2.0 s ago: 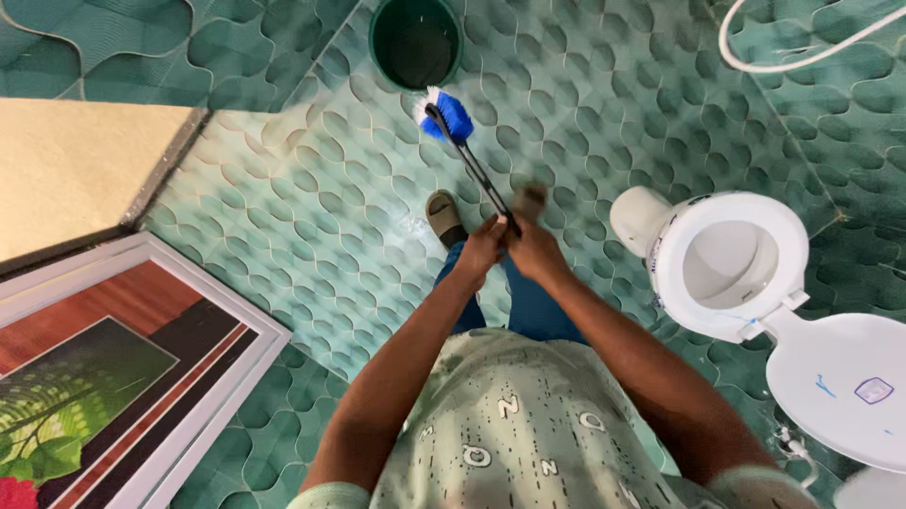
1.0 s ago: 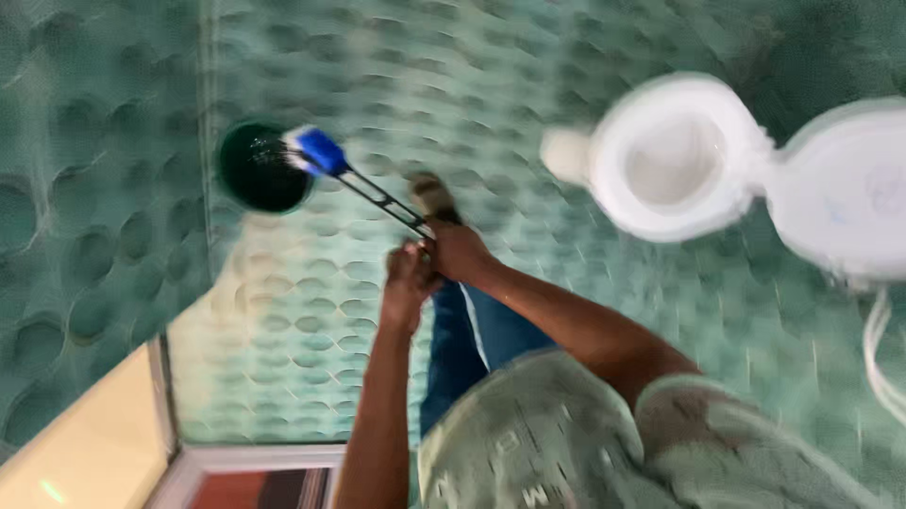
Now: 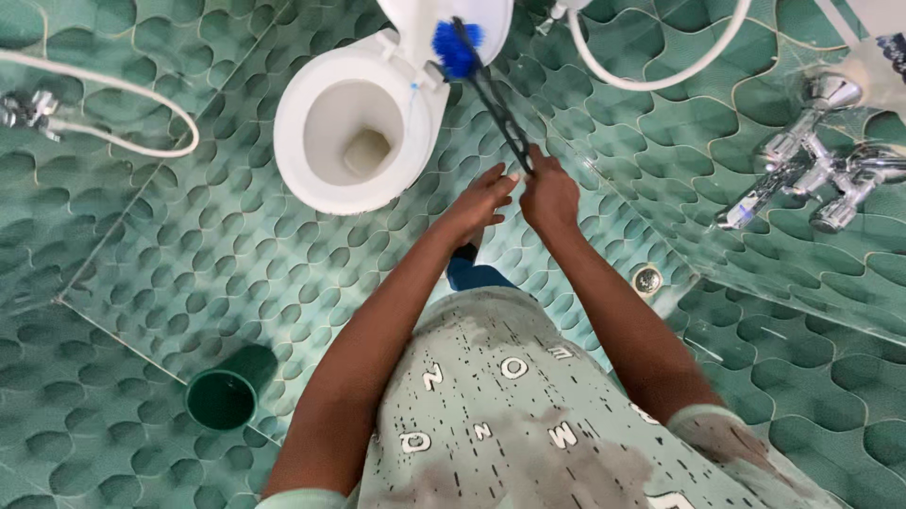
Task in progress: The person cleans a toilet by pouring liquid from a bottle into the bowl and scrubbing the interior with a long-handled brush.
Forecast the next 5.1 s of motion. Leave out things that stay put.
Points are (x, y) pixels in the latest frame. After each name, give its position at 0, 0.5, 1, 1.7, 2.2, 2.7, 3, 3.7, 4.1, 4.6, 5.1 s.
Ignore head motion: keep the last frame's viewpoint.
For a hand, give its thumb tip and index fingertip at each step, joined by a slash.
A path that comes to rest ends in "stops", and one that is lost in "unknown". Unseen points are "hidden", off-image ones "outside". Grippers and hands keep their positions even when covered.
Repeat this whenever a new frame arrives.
blue toilet brush with long black handle: (487, 93) (487, 56) (440, 16) (451, 29) (405, 27) outside outside outside outside outside outside
left hand: (512, 176)/(500, 167) (532, 171)/(513, 166) (469, 154)/(469, 150) (417, 143)/(433, 142) (409, 118)/(419, 128) (322, 91)/(323, 89) (273, 48)/(276, 39) outside outside outside outside
right hand: (527, 178)/(533, 142) (551, 145)/(543, 110) (498, 118)/(498, 84) (475, 108)/(481, 73) (404, 137)/(417, 118) (302, 102)/(327, 91) (241, 56)/(281, 43) outside outside outside outside

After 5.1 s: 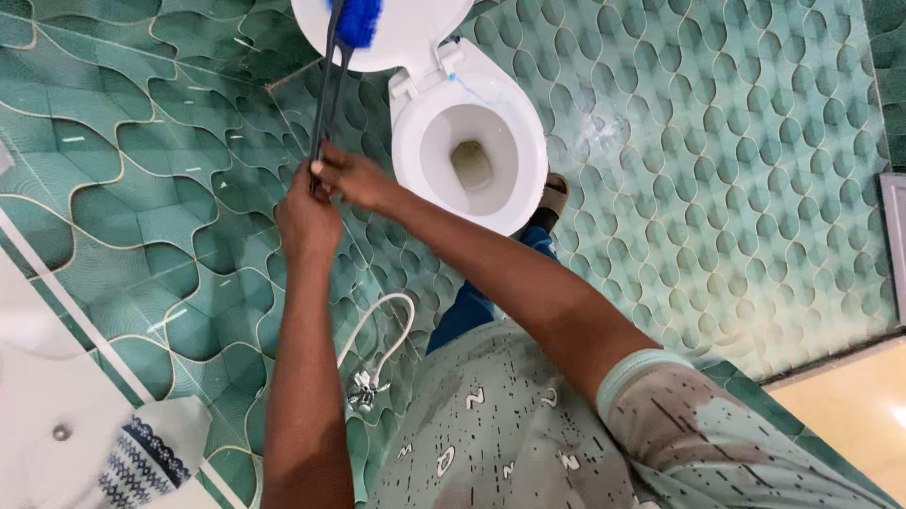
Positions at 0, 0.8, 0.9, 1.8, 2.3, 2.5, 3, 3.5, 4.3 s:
blue toilet brush with long black handle: (335, 73) (459, 122) (470, 118) (483, 119) (497, 135) (458, 136) (442, 134) (461, 122) (377, 115)
left hand: (321, 177)/(311, 149) (463, 185)/(459, 158) (467, 194)/(459, 166) (471, 190)/(471, 172) (479, 203)/(483, 192) (463, 207)/(463, 192) (453, 203)/(451, 190) (449, 233)/(456, 231) (396, 209)/(417, 198)
right hand: (312, 162)/(311, 150) (460, 164)/(463, 144) (465, 173)/(465, 153) (473, 172)/(483, 145) (479, 185)/(488, 166) (460, 190)/(459, 168) (457, 201)/(467, 193) (487, 184)/(494, 169) (403, 176)/(401, 166)

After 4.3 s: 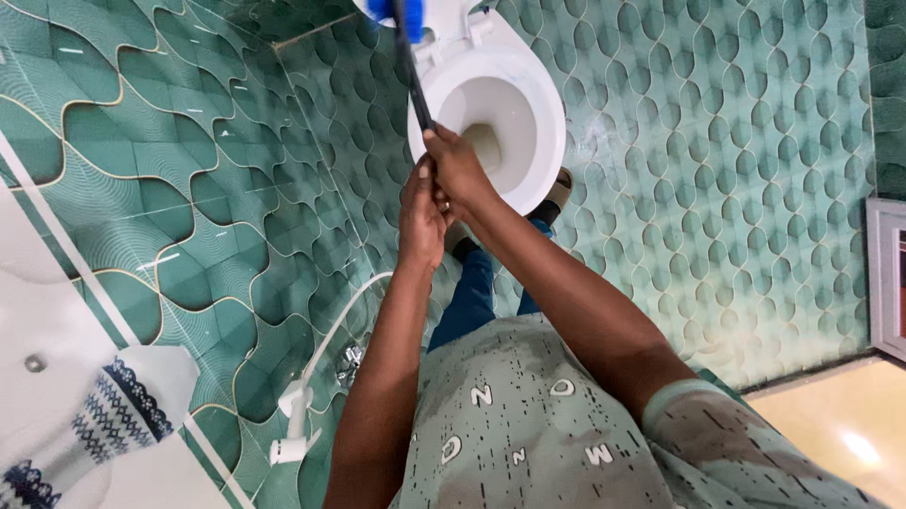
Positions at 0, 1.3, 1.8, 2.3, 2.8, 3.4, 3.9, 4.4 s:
blue toilet brush with long black handle: (411, 68) (504, 21) (498, 8) (416, 58) (463, 33) (454, 20) outside outside
left hand: (422, 167)/(443, 161) (482, 131)/(479, 107) (451, 115)/(463, 95) (428, 149)/(442, 138) (450, 128)/(455, 109) (496, 99)/(499, 79) outside outside
right hand: (431, 136)/(427, 128) (499, 92)/(502, 76) (469, 92)/(479, 64) (435, 152)/(444, 121) (452, 128)/(464, 95) (525, 87)/(523, 66) outside outside

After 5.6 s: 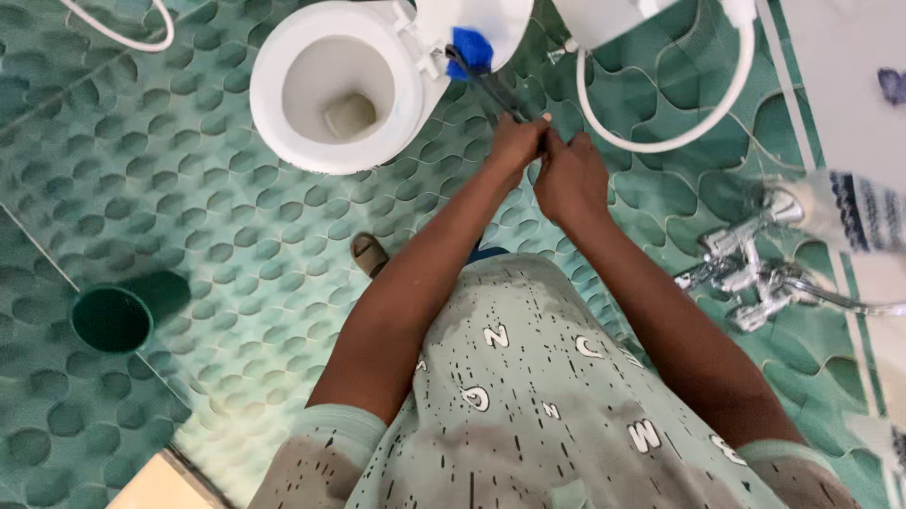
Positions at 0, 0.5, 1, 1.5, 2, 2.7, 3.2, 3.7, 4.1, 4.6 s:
blue toilet brush with long black handle: (495, 88) (498, 83) (481, 67) (479, 46) (527, 87) (545, 74) (524, 83) (485, 58) (453, 83) (424, 157)
left hand: (547, 115)/(535, 114) (539, 119)/(541, 127) (511, 104)/(518, 111) (519, 81)/(518, 81) (572, 141)/(572, 137) (543, 165)/(533, 152) (551, 173)/(537, 161) (527, 147)/(531, 144) (492, 155)/(486, 150) (485, 191)/(489, 199)
right hand: (546, 156)/(547, 133) (547, 148)/(547, 131) (540, 90)/(531, 70) (541, 87)/(538, 59) (585, 165)/(589, 133) (564, 125)/(570, 96) (574, 161)/(580, 134) (531, 123)/(533, 106) (490, 133)/(493, 123) (488, 192)/(486, 193)

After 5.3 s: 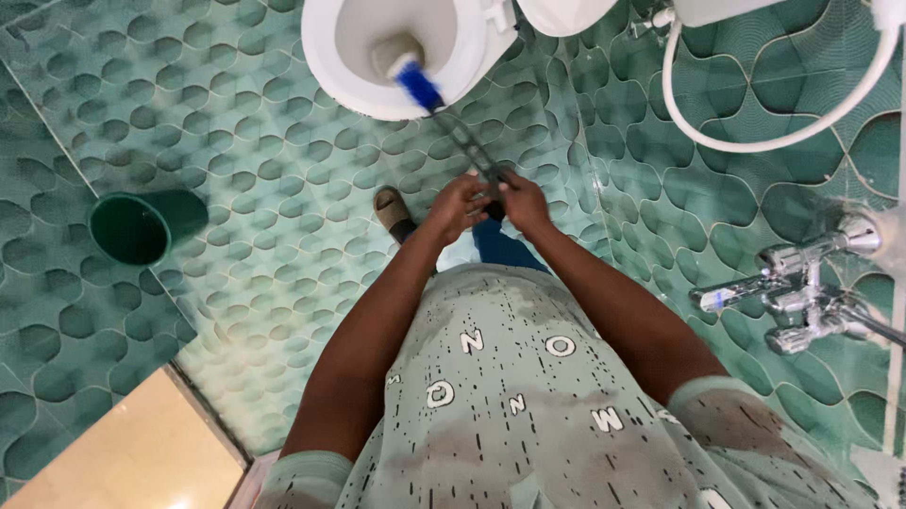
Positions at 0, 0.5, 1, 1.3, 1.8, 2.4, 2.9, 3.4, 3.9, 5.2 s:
blue toilet brush with long black handle: (453, 127) (406, 139) (363, 134) (353, 55) (340, 120) (348, 106) (347, 49) (326, 114) (328, 114) (334, 114)
left hand: (472, 174)/(479, 175) (448, 185)/(453, 194) (407, 191)/(411, 187) (388, 162)/(395, 158) (393, 166)/(405, 171) (406, 128)/(419, 129) (405, 94)/(417, 98) (377, 143)/(389, 147) (382, 143)/(391, 152) (391, 150)/(398, 163)
right hand: (501, 181)/(499, 170) (456, 204)/(455, 195) (401, 202)/(406, 179) (388, 132)/(393, 108) (403, 182)/(400, 146) (412, 139)/(403, 110) (414, 130)/(409, 85) (375, 157)/(375, 145) (373, 154)/(368, 155) (382, 172)/(375, 170)

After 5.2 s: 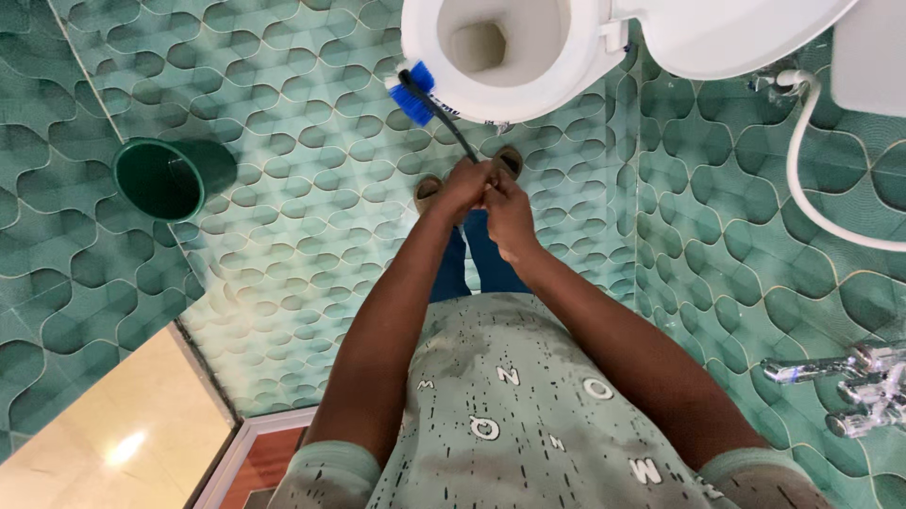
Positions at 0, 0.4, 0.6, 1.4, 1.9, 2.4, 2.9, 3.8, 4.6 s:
blue toilet brush with long black handle: (442, 117) (516, 67) (452, 159) (499, 80) (435, 66) outside outside (459, 25) (439, 38)
left hand: (489, 163)/(492, 177) (545, 151)/(544, 154) (501, 190)/(500, 195) (514, 157)/(515, 150) (481, 125)/(455, 119) (446, 12)/(454, 21) (500, 26)/(502, 40) (474, 94)/(478, 97) (402, 110)/(402, 81)
right hand: (486, 190)/(476, 185) (547, 178)/(549, 155) (506, 213)/(495, 208) (513, 193)/(518, 163) (475, 152)/(465, 150) (433, 10)/(446, 1) (472, 2)/(489, 4) (457, 89)/(469, 81) (393, 101)/(409, 102)

